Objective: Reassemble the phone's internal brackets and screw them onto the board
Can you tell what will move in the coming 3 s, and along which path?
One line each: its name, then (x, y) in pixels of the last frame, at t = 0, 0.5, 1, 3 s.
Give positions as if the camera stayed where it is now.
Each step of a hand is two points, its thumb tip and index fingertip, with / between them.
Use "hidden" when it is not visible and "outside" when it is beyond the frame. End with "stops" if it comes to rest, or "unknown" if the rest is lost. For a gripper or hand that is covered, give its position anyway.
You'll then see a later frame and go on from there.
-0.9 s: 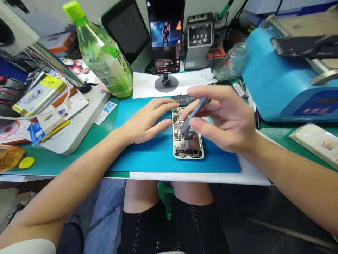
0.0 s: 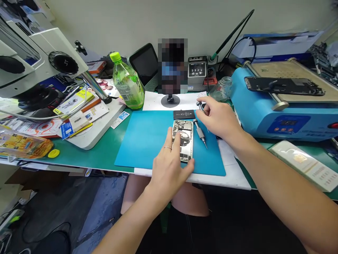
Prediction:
grey precision screwdriver: (203, 111) (197, 128) (197, 130) (193, 146)
white and gold cigarette pack: (304, 165) (304, 165) (304, 165) (232, 253)
left hand: (186, 157)/(179, 132) (174, 160)/(168, 135) (182, 157)/(168, 136) (204, 234)/(223, 225)
right hand: (192, 108)/(197, 103) (186, 117)/(191, 110) (184, 128)/(188, 119) outside

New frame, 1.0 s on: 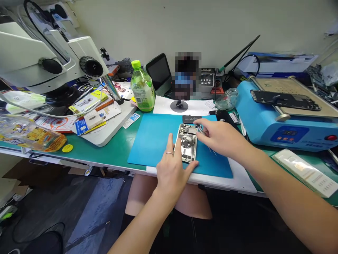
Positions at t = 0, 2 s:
grey precision screwdriver: (205, 135) (202, 150)
white and gold cigarette pack: (304, 172) outside
left hand: (190, 159)/(179, 139) (213, 231)/(231, 224)
right hand: (193, 133)/(197, 125) outside

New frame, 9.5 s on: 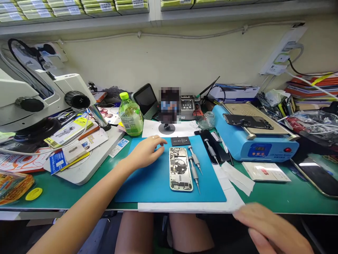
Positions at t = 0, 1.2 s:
left hand: (167, 147)/(166, 143) (172, 141)/(171, 135)
right hand: (244, 221)/(231, 210) (188, 143)/(187, 136)

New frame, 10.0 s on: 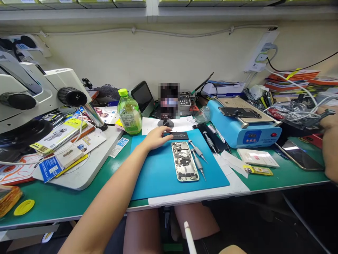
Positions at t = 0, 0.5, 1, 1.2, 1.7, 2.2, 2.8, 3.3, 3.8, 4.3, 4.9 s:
opened white phone chassis: (185, 161) (185, 161) (185, 161) (185, 161) (185, 161) (185, 161) (187, 163) (186, 164) (185, 163) (185, 164) (173, 159)
white cigarette: hidden hidden (223, 151) (226, 148) (211, 138) (207, 125) (205, 129) stops

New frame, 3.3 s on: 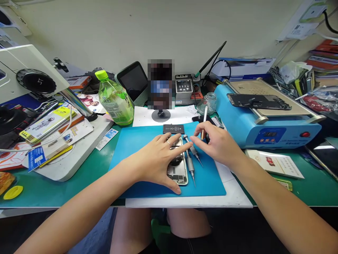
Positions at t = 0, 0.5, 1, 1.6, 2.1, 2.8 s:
opened white phone chassis: (177, 162) (176, 162) (176, 162) (163, 155) (157, 151) (156, 151)
left hand: (180, 196)/(192, 143) (181, 195)/(193, 140) (179, 190)/(193, 141) (164, 179)/(177, 138) (159, 175)/(169, 133) (144, 147)/(140, 152)

